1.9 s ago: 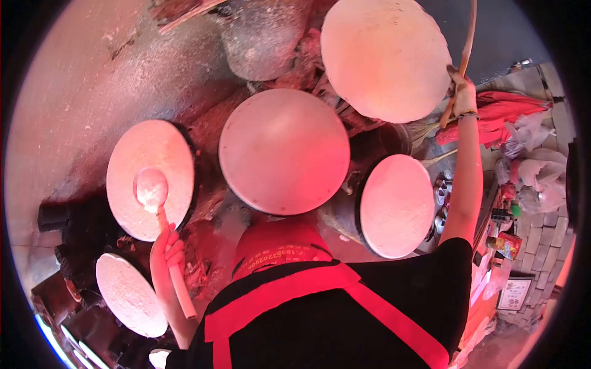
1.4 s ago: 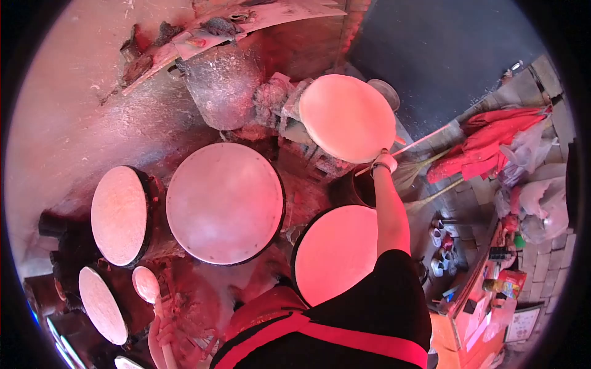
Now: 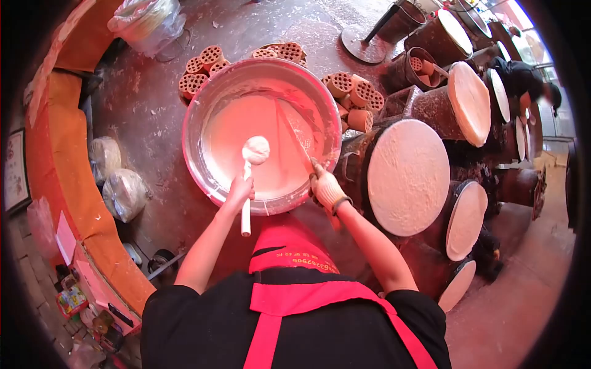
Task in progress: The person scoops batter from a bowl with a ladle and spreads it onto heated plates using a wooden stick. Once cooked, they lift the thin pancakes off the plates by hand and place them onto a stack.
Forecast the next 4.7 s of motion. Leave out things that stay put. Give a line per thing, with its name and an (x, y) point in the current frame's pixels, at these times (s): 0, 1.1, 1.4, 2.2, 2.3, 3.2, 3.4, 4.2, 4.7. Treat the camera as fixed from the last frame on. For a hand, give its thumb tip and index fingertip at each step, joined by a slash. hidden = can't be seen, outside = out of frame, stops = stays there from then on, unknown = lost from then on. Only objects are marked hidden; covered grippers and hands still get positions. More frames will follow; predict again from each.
metal ladle with wooden handle: (248, 175) (265, 211) (107, 331) (399, 353) outside outside outside outside outside
long flat wooden stick: (306, 157) (317, 220) (358, 221) (380, 346) (368, 365) outside outside outside outside
left hand: (252, 176)/(251, 175) (268, 200)/(266, 208) (138, 323)/(135, 322) (391, 355)/(392, 355) outside outside outside outside outside
right hand: (316, 181)/(313, 170) (364, 270)/(362, 253) (384, 275)/(397, 279) (338, 359)/(344, 358) outside/(333, 365) outside outside outside outside

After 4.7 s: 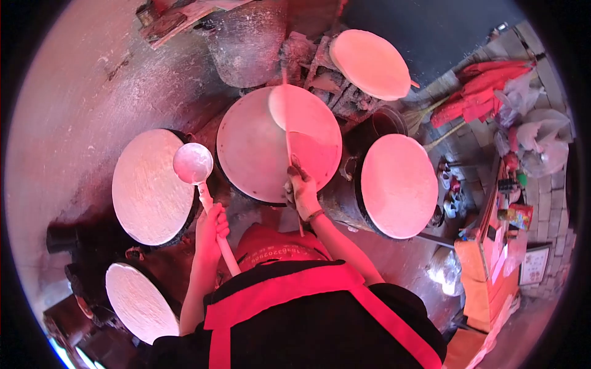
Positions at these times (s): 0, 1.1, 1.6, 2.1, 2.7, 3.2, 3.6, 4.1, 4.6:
metal ladle with wooden handle: (209, 205) (248, 242) (246, 253) (251, 269) (201, 251) (170, 290) (176, 281) (206, 265) (258, 259)
long flat wooden stick: (290, 152) (304, 148) (300, 141) (304, 153) (341, 205) (231, 186) (273, 207) (298, 203) (338, 157)
left hand: (219, 205)/(218, 209) (255, 238)/(250, 234) (255, 248)/(246, 246) (260, 263)/(254, 260) (208, 249)/(212, 245) (176, 290)/(176, 280) (182, 285)/(183, 273) (215, 267)/(218, 261) (265, 257)/(269, 254)
right hand: (294, 170)/(292, 164) (320, 161)/(311, 155) (325, 148)/(313, 144) (350, 156)/(336, 155) (361, 242)/(348, 233) (227, 201)/(234, 190) (268, 213)/(263, 214) (301, 220)/(296, 212) (347, 179)/(341, 169)

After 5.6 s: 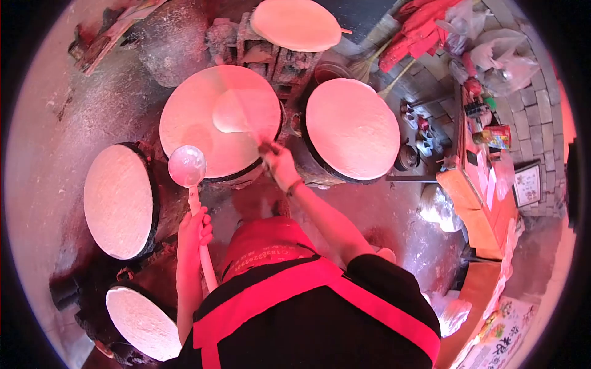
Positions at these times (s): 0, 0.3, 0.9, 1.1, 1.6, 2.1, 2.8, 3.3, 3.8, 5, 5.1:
metal ladle with wooden handle: (197, 212) (192, 194) (201, 178) (199, 193) (165, 217) (141, 177) (194, 200) (239, 225) (214, 221) (343, 147) (353, 145)
long flat wooden stick: (251, 131) (246, 140) (263, 147) (268, 151) (212, 79) (264, 82) (285, 146) (335, 226) (298, 114) (371, 69) (351, 63)
left hand: (200, 209)/(204, 208) (198, 192)/(200, 194) (205, 167)/(210, 169) (201, 186)/(206, 189) (167, 216)/(170, 214) (143, 175)/(149, 175) (189, 200)/(201, 194) (235, 225)/(247, 220) (213, 219)/(220, 215) (343, 146)/(347, 147) (357, 146)/(355, 146)
right hand: (263, 146)/(262, 137) (277, 171)/(270, 163) (277, 160)/(270, 151) (286, 174)/(283, 163) (221, 81)/(219, 83) (267, 83)/(269, 85) (295, 175)/(291, 180) (353, 263)/(352, 265) (290, 149)/(295, 141) (397, 102)/(393, 96) (382, 88)/(377, 82)

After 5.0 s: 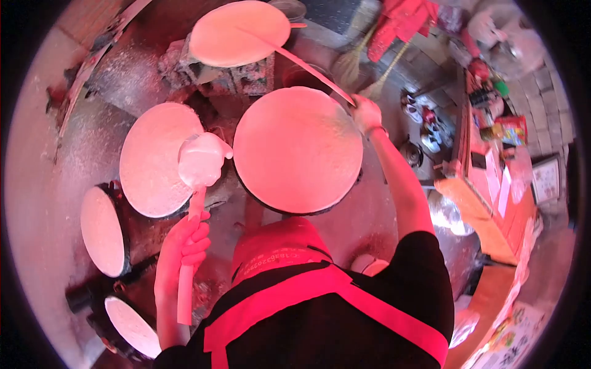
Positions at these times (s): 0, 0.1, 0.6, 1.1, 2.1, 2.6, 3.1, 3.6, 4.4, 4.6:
metal ladle with wooden handle: (194, 218) (194, 219) (202, 195) (188, 205) (152, 216) (140, 178) (119, 155) (162, 167) (336, 172) (334, 159)
long flat wooden stick: (312, 71) (286, 68) (275, 65) (253, 81) (237, 54) outside (193, 69) (320, 153) (385, 179) (370, 178)
thin round pancake: (297, 149) (297, 149) (297, 149) (297, 149) (295, 140) outside (229, 31) (242, 35) stops
left hand: (192, 218)/(203, 215) (196, 222)/(205, 217) (200, 196)/(211, 192) (182, 210)/(197, 201) (149, 213)/(161, 208) (137, 180)/(149, 176) (119, 160)/(127, 155) (161, 169)/(173, 164) (337, 173)/(335, 163) (339, 157)/(332, 150)
right hand: (352, 108)/(348, 100) (332, 91)/(326, 84) (308, 80)/(310, 79) (303, 89)/(305, 84) (294, 76)/(293, 74) outside (224, 59)/(218, 50) (362, 189)/(354, 168) (393, 217)/(393, 199) (377, 221)/(377, 207)

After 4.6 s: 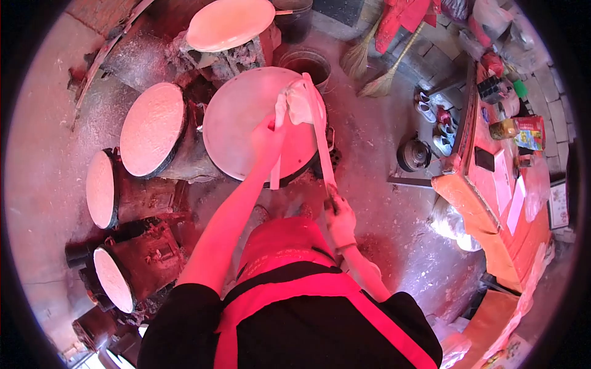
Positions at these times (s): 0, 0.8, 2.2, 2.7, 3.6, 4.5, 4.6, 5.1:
metal ladle with wooden handle: (280, 127) (187, 190) (235, 250) (228, 252) (215, 247) (153, 219) (153, 221) (177, 250)
long flat wooden stick: (323, 152) (271, 112) (262, 133) (272, 128) (305, 125) (212, 180) (225, 187) (244, 186)
left hand: (283, 126)/(278, 119) (198, 189)/(196, 195) (237, 239)/(238, 234) (228, 242)/(229, 236) (221, 240)/(225, 236) (160, 219)/(161, 221) (160, 222)/(161, 223) (183, 250)/(183, 250)
right hand: (329, 202)/(331, 186) (265, 131)/(273, 122) (302, 144)/(295, 139) (317, 132)/(308, 128) (332, 146)/(324, 140) (209, 199)/(215, 190) (222, 208)/(231, 197) (249, 210)/(250, 202)

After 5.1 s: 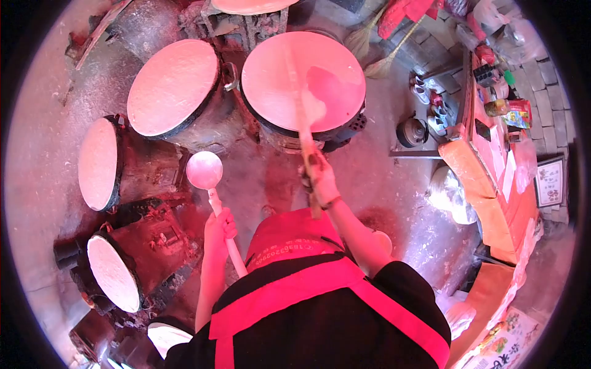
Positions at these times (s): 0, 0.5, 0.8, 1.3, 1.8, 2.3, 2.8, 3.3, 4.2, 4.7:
metal ladle with wooden handle: (219, 210) (264, 190) (290, 177) (293, 175) (280, 169) (286, 163) (305, 118) (279, 148) (160, 285) (176, 345)
long flat wooden stick: (304, 131) (347, 131) (331, 130) (367, 102) (344, 105) (351, 102) (325, 124) (322, 139) (159, 179) outside
left hand: (226, 209)/(226, 210) (272, 188)/(270, 188) (299, 178)/(296, 178) (302, 173)/(300, 172) (288, 171)/(286, 171) (294, 165)/(292, 167) (311, 113)/(306, 113) (282, 143)/(287, 145) (159, 282)/(161, 281) (169, 343)/(174, 340)
right hand: (312, 154)/(307, 149) (363, 157)/(353, 150) (365, 153)/(354, 148) (367, 104)/(359, 100) (351, 123)/(348, 118) (357, 120)/(353, 114) (335, 154)/(332, 146) (350, 162)/(345, 151) (201, 172)/(193, 163) (167, 343)/(170, 337)

